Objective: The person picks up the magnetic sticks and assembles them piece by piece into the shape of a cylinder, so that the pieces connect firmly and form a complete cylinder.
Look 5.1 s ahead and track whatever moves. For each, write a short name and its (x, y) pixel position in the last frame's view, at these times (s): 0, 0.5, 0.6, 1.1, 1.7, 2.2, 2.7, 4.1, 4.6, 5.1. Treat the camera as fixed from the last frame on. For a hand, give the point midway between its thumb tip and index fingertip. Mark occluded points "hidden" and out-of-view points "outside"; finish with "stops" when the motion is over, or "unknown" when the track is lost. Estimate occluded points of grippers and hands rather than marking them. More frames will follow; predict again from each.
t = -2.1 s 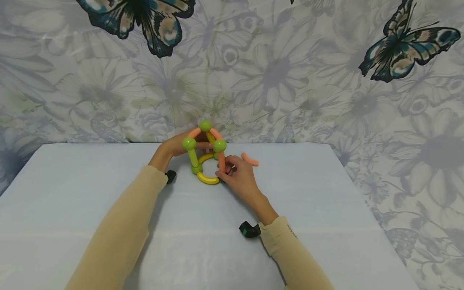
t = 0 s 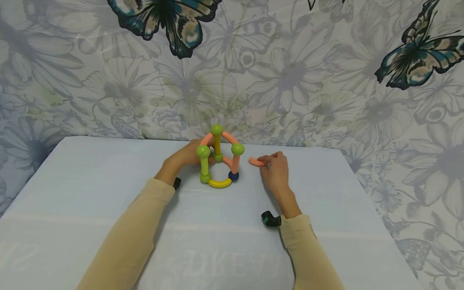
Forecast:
curved salmon-pink magnetic stick: (256, 163) (259, 168) (259, 167) (253, 170) (244, 158) (239, 154) (232, 154) (230, 157) stops
left hand: (210, 157) (211, 156) (212, 157) (209, 157) (206, 156) (206, 158) (215, 155) (203, 132) (206, 131) (206, 155)
right hand: (253, 163) (257, 161) (257, 163) (248, 171) (236, 159) (228, 155) (221, 154) (225, 136) (229, 136) (226, 165)

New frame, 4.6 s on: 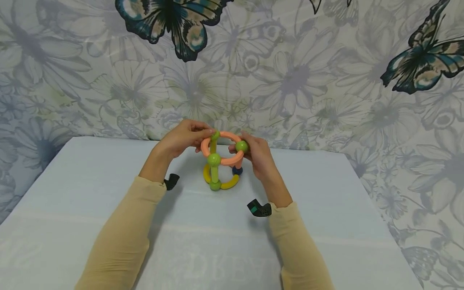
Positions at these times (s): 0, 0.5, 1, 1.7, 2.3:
curved salmon-pink magnetic stick: (233, 160) (233, 160) (242, 157) stops
left hand: (209, 133) (209, 157) (211, 160) stops
right hand: (233, 138) (229, 167) (231, 163) (236, 161) (217, 180)

